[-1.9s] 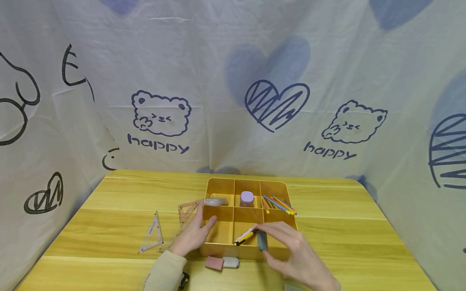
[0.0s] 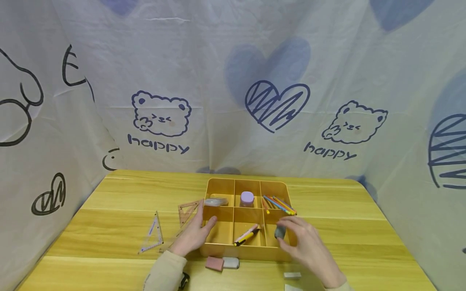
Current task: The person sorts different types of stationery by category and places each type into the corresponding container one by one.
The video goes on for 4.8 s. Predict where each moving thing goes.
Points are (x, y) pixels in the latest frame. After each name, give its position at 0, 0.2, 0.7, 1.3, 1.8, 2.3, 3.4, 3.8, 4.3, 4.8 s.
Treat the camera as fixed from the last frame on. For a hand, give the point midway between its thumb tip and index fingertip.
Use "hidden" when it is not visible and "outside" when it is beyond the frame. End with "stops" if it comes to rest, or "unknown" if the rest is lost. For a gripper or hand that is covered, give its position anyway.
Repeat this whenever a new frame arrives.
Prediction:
dark gray oval eraser: (280, 232) (281, 235) (282, 235) (283, 234) (283, 234) (281, 242) stops
small white eraser: (293, 275) (293, 275) (293, 275) (293, 275) (293, 275) (293, 275) (293, 275) (293, 275) (286, 276) (283, 276)
right hand: (274, 228) (274, 231) (275, 231) (275, 230) (275, 230) (275, 228) (280, 241) (287, 264) (285, 271) (282, 270)

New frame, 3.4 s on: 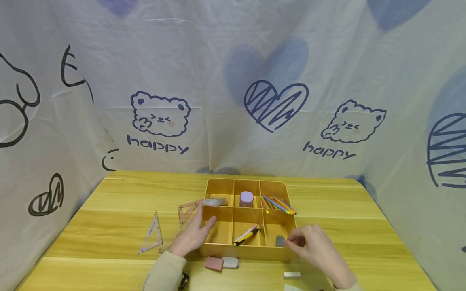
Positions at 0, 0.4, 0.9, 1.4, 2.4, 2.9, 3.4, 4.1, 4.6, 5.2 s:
small white eraser: (292, 275) (292, 275) (286, 276) (283, 276) (276, 276) (270, 268) (270, 260) (280, 240) (286, 230) (287, 224)
right hand: (279, 240) (286, 263) (284, 270) (282, 270) (272, 272) (269, 265) (266, 259) (273, 239) (280, 230) (280, 223)

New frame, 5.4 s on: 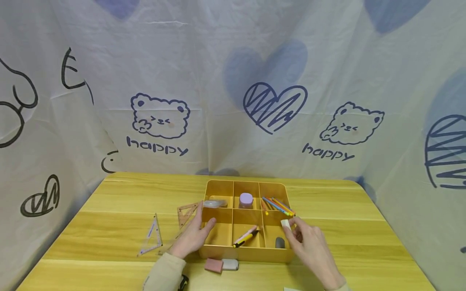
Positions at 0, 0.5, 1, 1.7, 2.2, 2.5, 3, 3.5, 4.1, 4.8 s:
small white eraser: (286, 226) (285, 230) (285, 230) (285, 231) (271, 246) stops
right hand: (279, 224) (278, 227) (278, 228) (278, 229) (280, 230) (280, 229) (280, 228) (281, 245) (281, 273) (280, 279)

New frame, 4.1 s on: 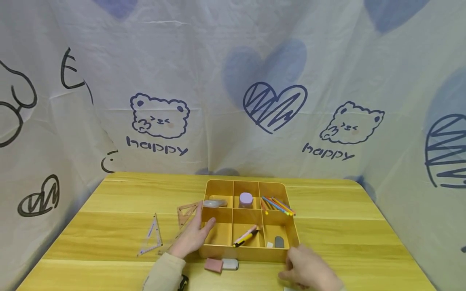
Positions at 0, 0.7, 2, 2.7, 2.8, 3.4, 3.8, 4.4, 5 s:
white eraser with gray sleeve: (291, 289) hidden (284, 280) (280, 276) (278, 274) (274, 267) (274, 264) (281, 238) (285, 236)
right hand: (281, 273) (280, 279) (276, 273) (268, 266) (266, 264) (260, 262) (260, 261) (270, 234) (273, 230)

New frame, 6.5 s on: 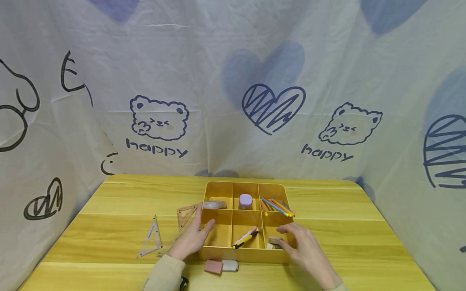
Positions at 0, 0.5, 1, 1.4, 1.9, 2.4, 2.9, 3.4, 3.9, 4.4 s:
left hand: (207, 207) (207, 207) (206, 207) (207, 207) (206, 206) (207, 207) (224, 246) (228, 281) (226, 279) (223, 275)
right hand: (273, 232) (273, 232) (275, 230) (285, 224) stops

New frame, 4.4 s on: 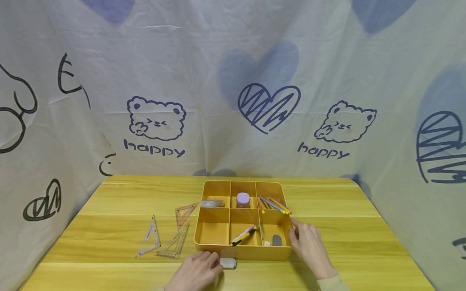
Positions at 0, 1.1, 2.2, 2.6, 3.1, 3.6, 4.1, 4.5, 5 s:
left hand: (221, 272) (230, 275) (260, 230) (270, 228) (272, 230) (273, 231) (265, 266) (252, 281) (243, 282)

